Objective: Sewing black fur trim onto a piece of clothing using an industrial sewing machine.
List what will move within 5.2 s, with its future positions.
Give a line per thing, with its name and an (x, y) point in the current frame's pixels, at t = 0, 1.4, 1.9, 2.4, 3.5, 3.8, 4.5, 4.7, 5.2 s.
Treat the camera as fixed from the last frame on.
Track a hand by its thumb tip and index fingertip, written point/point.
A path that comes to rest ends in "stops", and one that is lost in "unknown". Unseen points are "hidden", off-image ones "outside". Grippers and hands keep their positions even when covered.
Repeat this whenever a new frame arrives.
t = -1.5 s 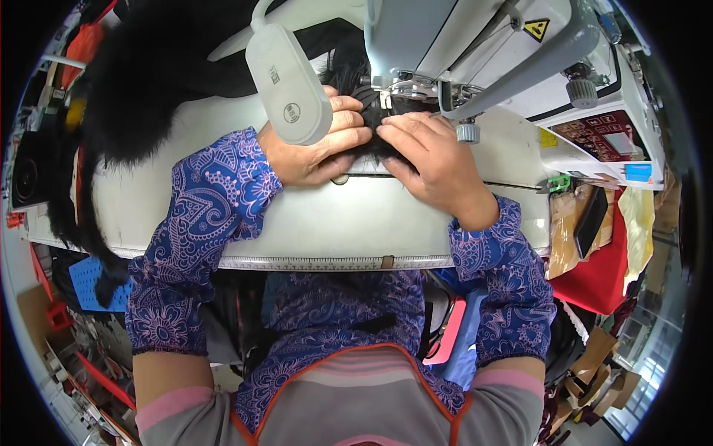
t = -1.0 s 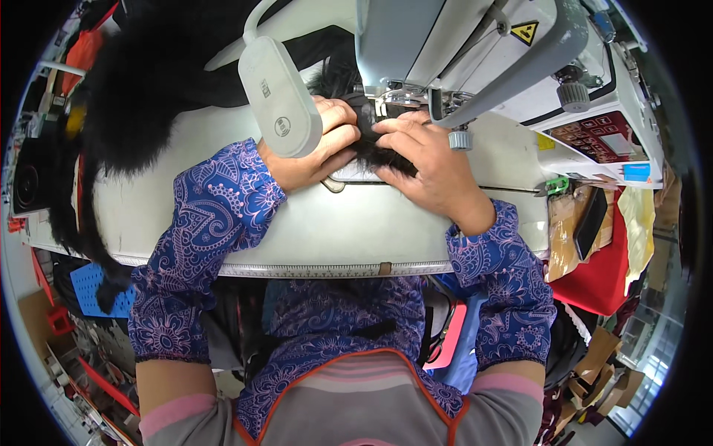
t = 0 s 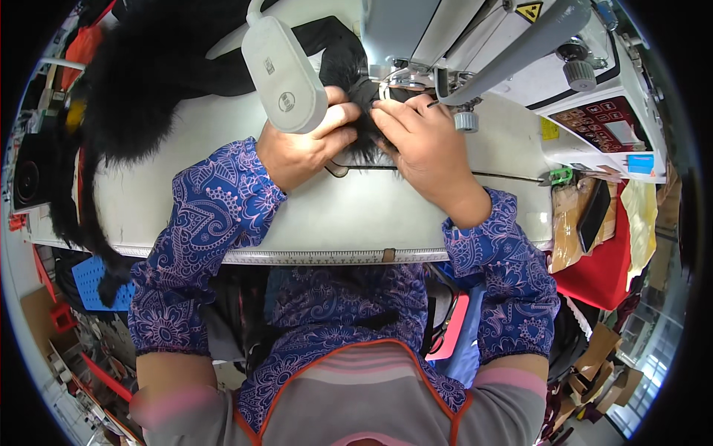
black garment with fur trim: (361, 94) (361, 91) (363, 94) (358, 79) (360, 92) (361, 93) (361, 96) (357, 95) (358, 88)
left hand: (336, 142)/(342, 131) (341, 140)/(347, 132) (344, 142)/(358, 132) (350, 119)/(360, 103) (343, 150)/(357, 133) (341, 149)/(356, 138) (337, 154)/(354, 138) (338, 153)/(355, 140) (354, 135)/(362, 126)
right hand: (383, 140)/(375, 110) (387, 150)/(384, 126) (386, 164)/(382, 135) (381, 162)/(393, 144) (388, 157)/(383, 139) (389, 164)/(379, 144) (388, 151)/(392, 136) (389, 142)/(392, 131) (392, 138)/(393, 125)

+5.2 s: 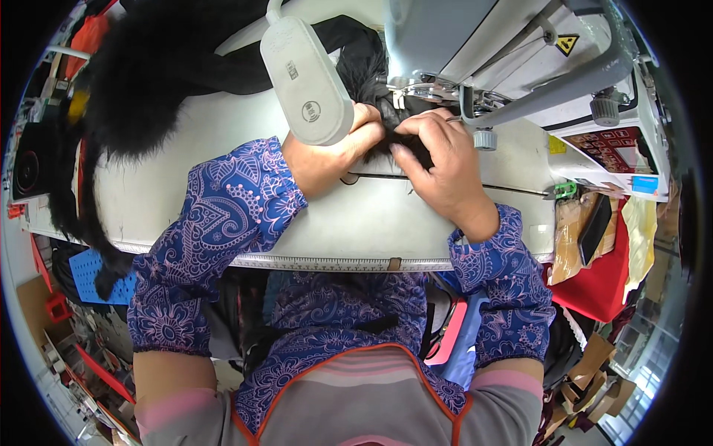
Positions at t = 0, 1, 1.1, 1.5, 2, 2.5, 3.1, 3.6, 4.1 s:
black garment with fur trim: (372, 94) (372, 99) (373, 99) (374, 97) (365, 74) (363, 68) (363, 63) (367, 70) (367, 78)
left hand: (365, 141)/(374, 133) (350, 148)/(362, 140) (352, 148)/(363, 141) (352, 146)/(370, 135) (355, 147)/(377, 115) (364, 149)/(385, 105) (364, 143)/(387, 101) (360, 129)/(376, 118) (346, 141)/(360, 133)
right hand: (404, 146)/(405, 134) (400, 157)/(391, 134) (401, 158)/(392, 136) (403, 160)/(394, 138) (412, 146)/(407, 122) (417, 141)/(411, 115) (414, 134)/(411, 106) (412, 146)/(407, 122) (406, 155)/(400, 135)

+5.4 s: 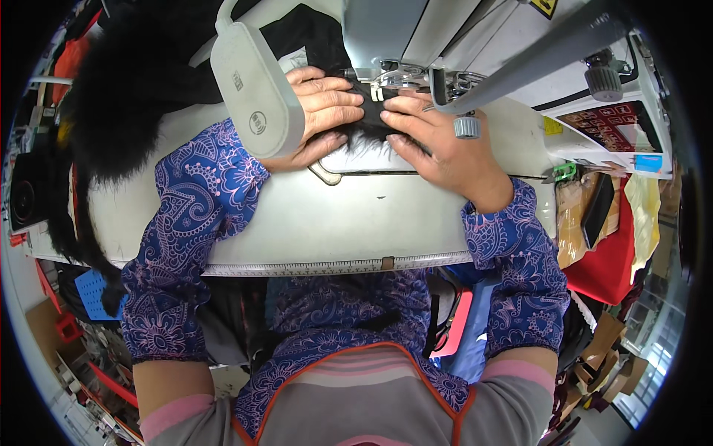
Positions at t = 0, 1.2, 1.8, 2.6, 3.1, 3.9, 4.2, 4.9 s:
black garment with fur trim: (332, 60) (333, 56) (338, 73) (347, 102) (348, 109) (339, 70) (340, 72) (338, 64)
left hand: (332, 135)/(359, 113) (335, 127)/(363, 107) (327, 132)/(349, 116) (324, 100)/(343, 75) (322, 109)/(345, 87) (326, 121)/(346, 108) (334, 135)/(346, 122) (336, 131)/(360, 117)
right hand: (396, 140)/(389, 118) (408, 117)/(402, 99) (397, 142)/(392, 125) (389, 151)/(383, 135) (383, 153)/(376, 137) (390, 147)/(387, 122) (397, 145)/(395, 125) (389, 153)/(406, 121)

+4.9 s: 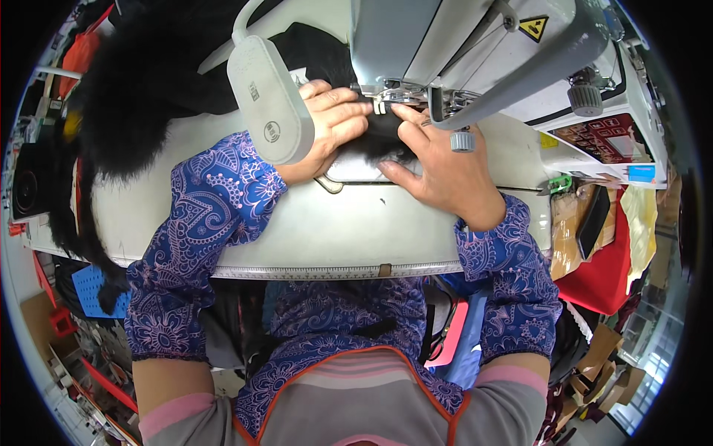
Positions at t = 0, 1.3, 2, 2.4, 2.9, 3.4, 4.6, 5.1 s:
black garment with fur trim: (343, 76) (349, 88) (347, 88) (345, 82) (346, 84) (342, 82) (339, 61) (342, 63)
left hand: (338, 141)/(363, 129) (342, 163)/(370, 147) (344, 162)/(367, 149) (345, 149)/(366, 129) (344, 166)/(364, 148) (344, 155)/(358, 131) (352, 145)/(365, 113) (353, 147)/(366, 113)
right hand: (389, 164)/(407, 134) (385, 166)/(406, 109) (403, 170)/(407, 148) (398, 162)/(398, 129) (403, 157)/(400, 138) (398, 160)/(392, 138) (403, 141)/(393, 116) (404, 140)/(394, 113)

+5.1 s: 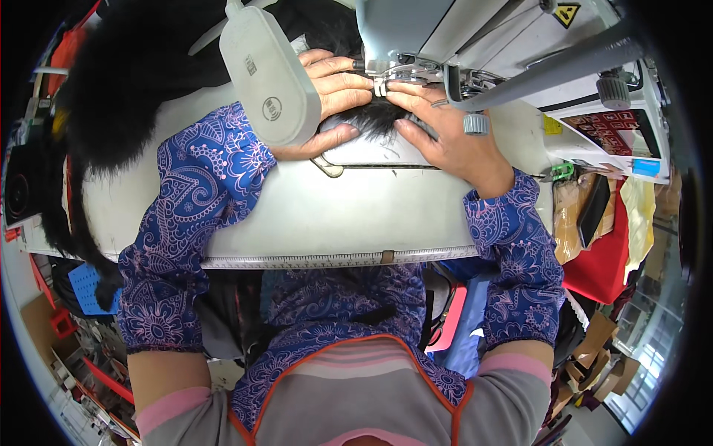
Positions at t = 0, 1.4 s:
left hand: (351, 129)/(364, 94) (331, 115)/(353, 98)
right hand: (404, 122)/(393, 94) (405, 138)/(397, 118)

